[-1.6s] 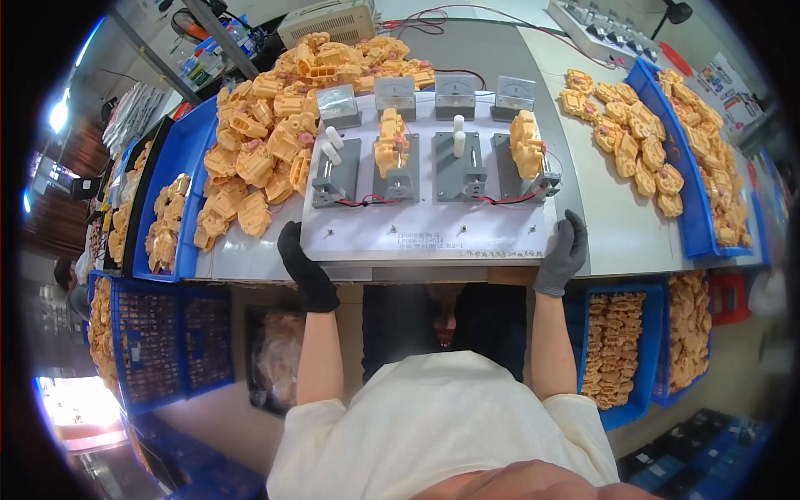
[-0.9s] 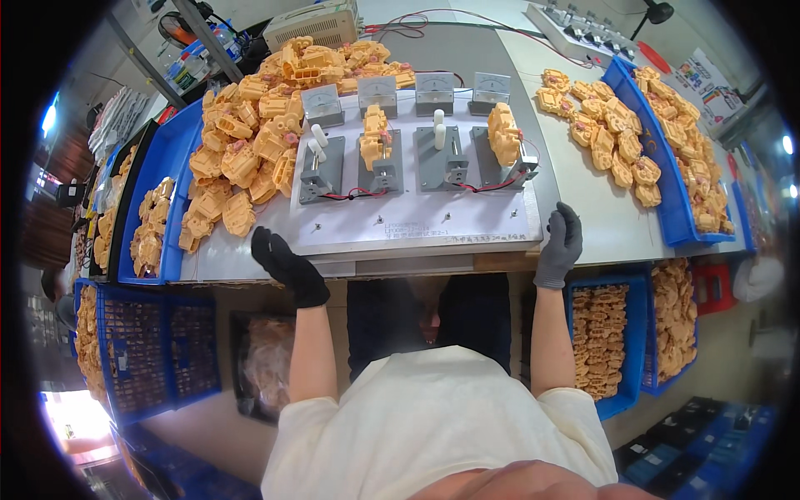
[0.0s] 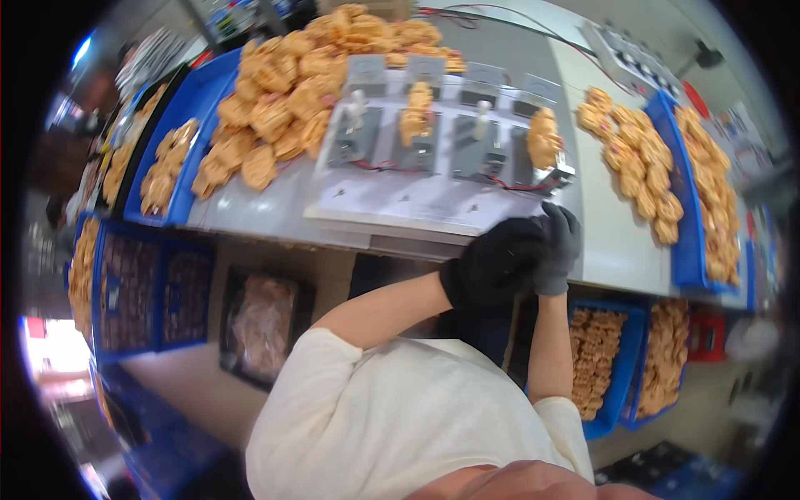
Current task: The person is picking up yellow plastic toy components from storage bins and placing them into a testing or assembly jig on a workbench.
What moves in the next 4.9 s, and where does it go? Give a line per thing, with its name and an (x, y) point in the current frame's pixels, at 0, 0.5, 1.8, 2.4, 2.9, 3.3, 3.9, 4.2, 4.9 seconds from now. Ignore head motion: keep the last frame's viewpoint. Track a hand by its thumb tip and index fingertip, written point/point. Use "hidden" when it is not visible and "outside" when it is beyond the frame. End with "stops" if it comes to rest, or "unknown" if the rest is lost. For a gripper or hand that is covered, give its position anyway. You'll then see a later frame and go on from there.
yellow plastic toy part: (418, 114) (418, 114) (418, 114) (418, 114) (421, 101) (596, 112) (608, 171) stops
yellow plastic toy part: (259, 166) (259, 166) (259, 166) (259, 166) (259, 166) (259, 166) (256, 162) (262, 162) (397, 81)
left hand: (526, 266)/(537, 250) (421, 195)/(411, 202) (383, 173)/(391, 152) (395, 177)/(406, 154) (403, 181)/(417, 175) (403, 176)/(417, 161) (289, 179)/(274, 162) (269, 177)/(257, 164) (389, 90)/(382, 74)
right hand: (540, 220)/(551, 206) (551, 219)/(551, 210) (434, 247)/(436, 229) (406, 206)/(416, 187) (391, 133)/(406, 107) (589, 135)/(601, 103) (609, 179)/(619, 159) (584, 212)/(586, 195) (411, 191)/(425, 159)

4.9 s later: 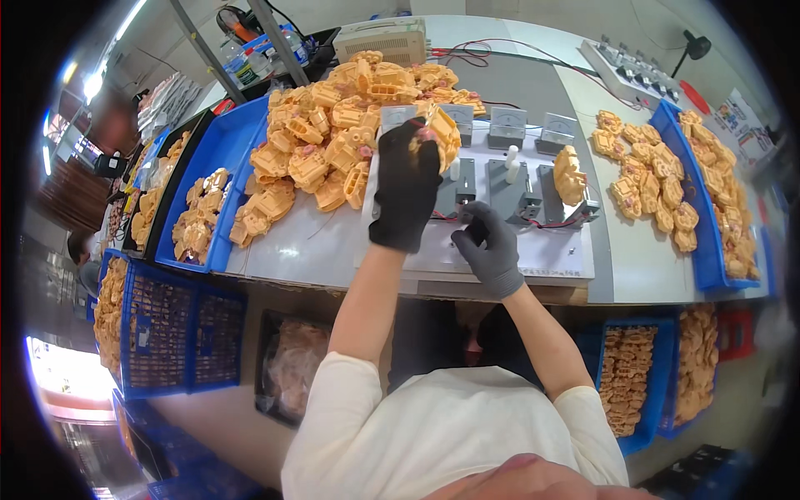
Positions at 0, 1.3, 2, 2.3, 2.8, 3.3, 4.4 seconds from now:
yellow plastic toy part: (435, 135) (455, 164) stops
left hand: (430, 145)/(419, 128) (428, 212)/(430, 199) (449, 217)/(446, 204) (402, 218)/(397, 207) (281, 201)/(263, 193) (279, 229)/(275, 211) (254, 235)/(257, 217)
right hand: (454, 237)/(464, 206) (468, 245)/(471, 237) (578, 248)/(582, 249) (596, 249)/(603, 236) (634, 273)/(641, 260) (610, 273)/(617, 259) (586, 269)/(590, 258)

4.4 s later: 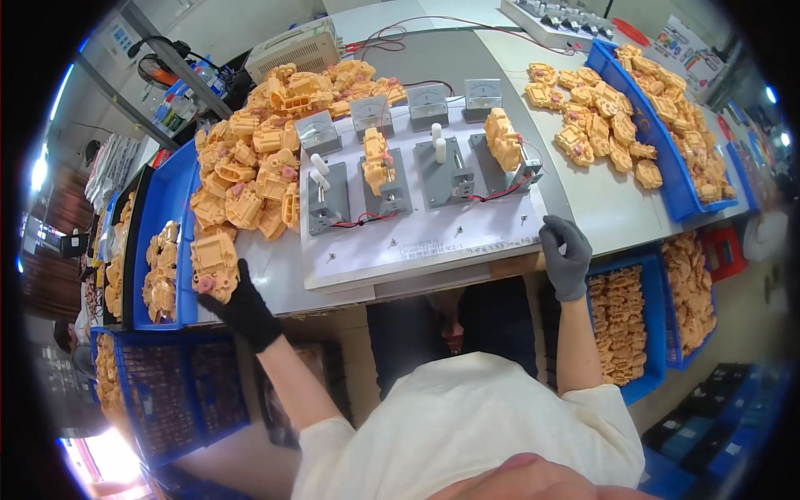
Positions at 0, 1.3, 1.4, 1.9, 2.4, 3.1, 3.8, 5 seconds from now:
yellow plastic toy part: (502, 139) (562, 69) (578, 84) (555, 88) stops
yellow plastic toy part: (214, 265) (539, 225) (540, 226) (539, 214) (501, 119) (506, 141) stops
yellow plastic toy part: (202, 274) (202, 274) (202, 274) (202, 274) (202, 274) (202, 274) (202, 274) (226, 288)
left hand: (208, 283)/(208, 264) (534, 239)/(528, 191) (537, 242)/(529, 204) (537, 235)/(524, 204) (486, 130)/(478, 103) (524, 157)/(526, 130) (495, 293)/(504, 276) (241, 281)/(209, 280)
right hand: (545, 231)/(546, 219) (565, 76)/(575, 64) (571, 81)/(585, 75) (590, 105)/(598, 94) (509, 200)/(526, 176) (515, 194)/(524, 182) (484, 230)/(487, 219) (404, 246)/(404, 233)

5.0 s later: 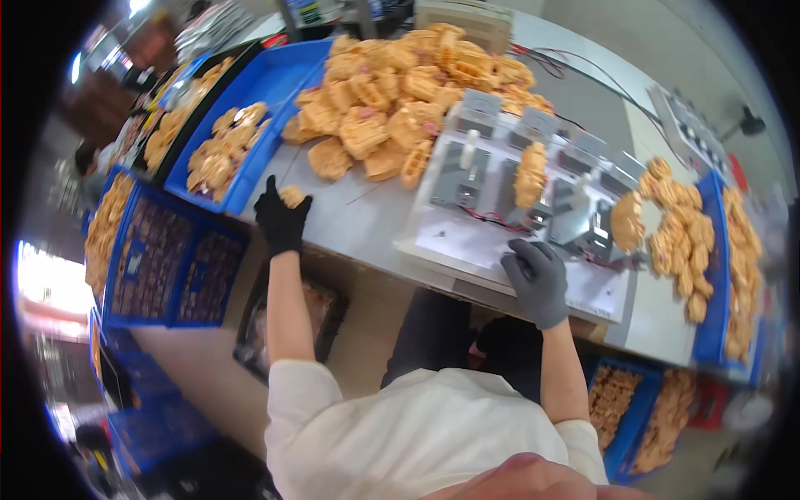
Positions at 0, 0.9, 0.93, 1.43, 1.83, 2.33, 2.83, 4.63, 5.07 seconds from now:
yellow plastic toy part: (531, 175) (531, 175) (531, 175) (531, 175) (531, 175) (531, 175) (550, 145) hidden hidden
yellow plastic toy part: (290, 197) (495, 267) (499, 274) (512, 302) (482, 241) (516, 284) (470, 263) (544, 155) (538, 167)
left hand: (308, 199)/(276, 181) (468, 276)/(467, 236) (478, 288)/(476, 245) (487, 320)/(495, 285) (469, 242)/(475, 210) (517, 277)/(521, 214) (476, 235)/(489, 215) (543, 164)/(549, 141) (535, 188)/(538, 164)
right hand: (508, 260)/(512, 248) (505, 292)/(513, 258) (511, 293)/(521, 259) (522, 302)/(541, 282) (502, 263)/(513, 240) (530, 242)/(536, 225) (534, 170)/(552, 134) (510, 244)/(520, 222) (508, 250)/(523, 225)

